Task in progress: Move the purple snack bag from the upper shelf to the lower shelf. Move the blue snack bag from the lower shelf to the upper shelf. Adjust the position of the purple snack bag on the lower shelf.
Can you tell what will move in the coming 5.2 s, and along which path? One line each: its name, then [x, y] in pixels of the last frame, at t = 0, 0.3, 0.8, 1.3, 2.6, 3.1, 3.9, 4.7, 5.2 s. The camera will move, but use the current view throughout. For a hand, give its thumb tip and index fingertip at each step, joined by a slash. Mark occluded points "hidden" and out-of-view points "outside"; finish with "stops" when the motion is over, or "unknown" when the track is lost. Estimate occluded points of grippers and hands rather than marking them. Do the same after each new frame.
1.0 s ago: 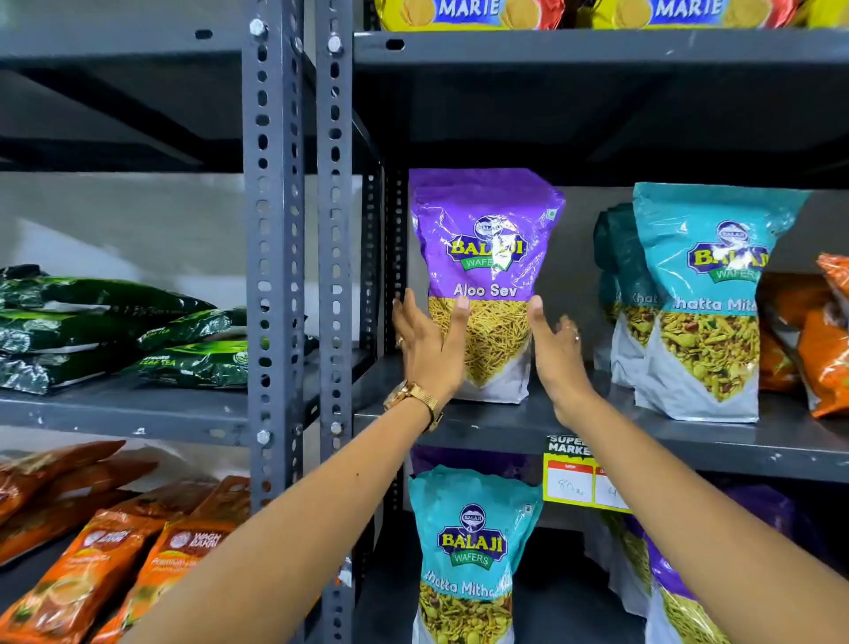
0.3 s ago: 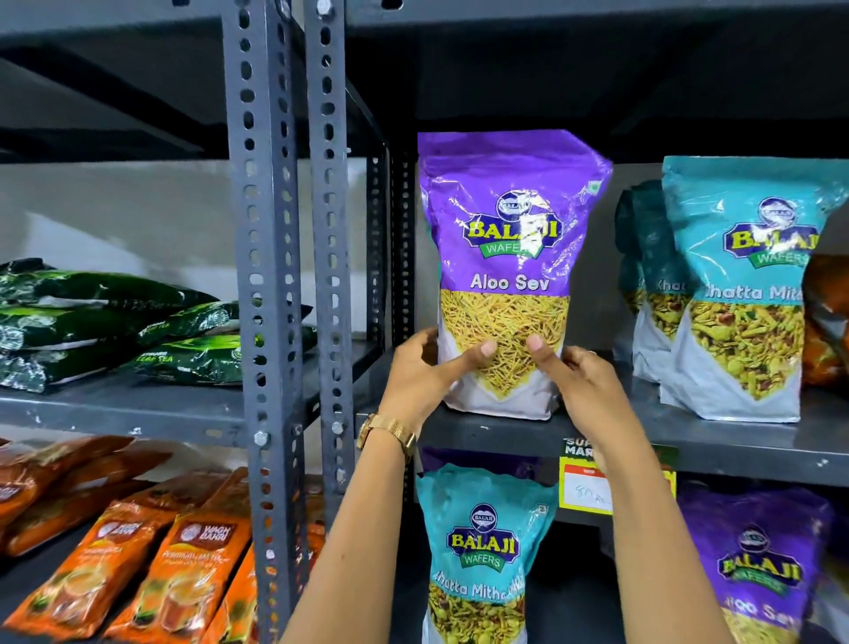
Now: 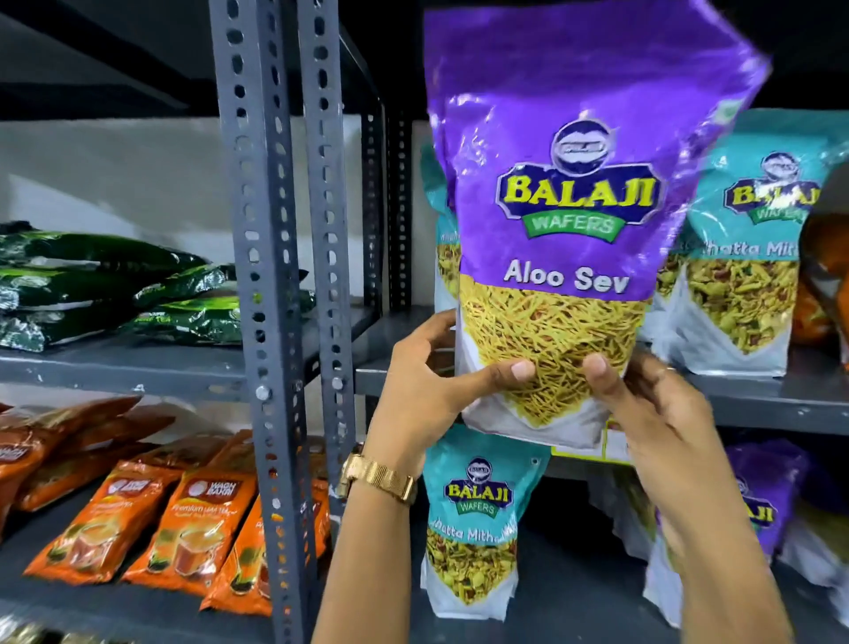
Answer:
purple Balaji Aloo Sev snack bag: [568, 246] [673, 384] [660, 593] [611, 538] [604, 550] stops
teal-blue Balaji Khatta Mitha snack bag: [475, 520] [475, 520] [475, 520] [475, 520] [474, 597] [511, 419] [493, 233] [485, 243] [485, 243]
left hand: [528, 380]/[499, 326] [602, 527]/[566, 446] outside/[606, 600] [590, 585]/[560, 530] outside/[434, 607] [457, 504]/[437, 445] [480, 270]/[457, 256] [510, 358]/[468, 302] [576, 554]/[534, 510]
right hand: [592, 372]/[573, 359] [687, 531]/[662, 501] outside [618, 591]/[626, 578] outside/[513, 610] [548, 542]/[587, 455] [513, 276]/[536, 248] [553, 364]/[556, 337] [608, 589]/[636, 577]

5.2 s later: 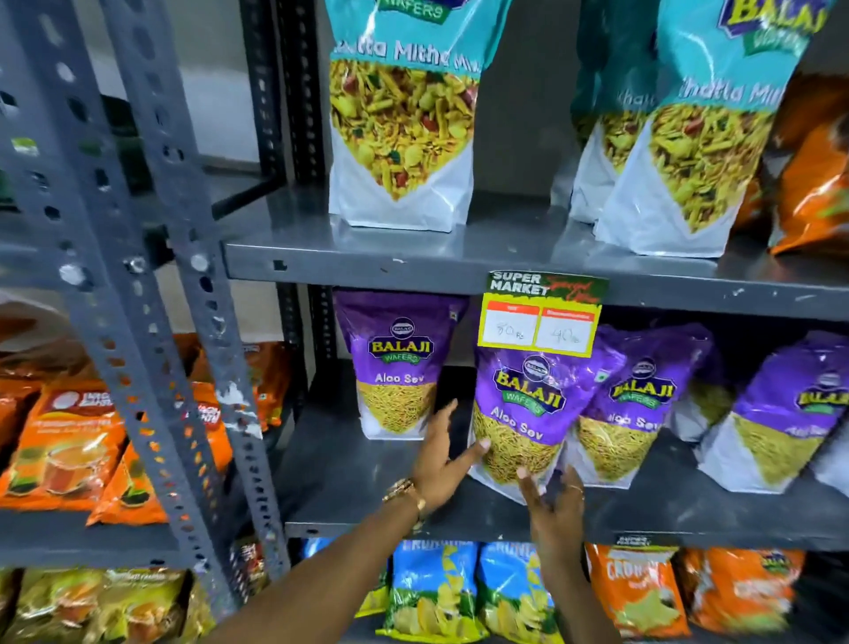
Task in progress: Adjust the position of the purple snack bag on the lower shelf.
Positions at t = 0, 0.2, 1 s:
purple Balaji Aloo Sev snack bag: [525, 417] [525, 417] [405, 408]
left hand: [495, 437]/[458, 398] [513, 424]/[485, 404] [397, 445]/[367, 418]
right hand: [521, 463]/[546, 448] [517, 462]/[541, 439] [408, 459]/[429, 442]

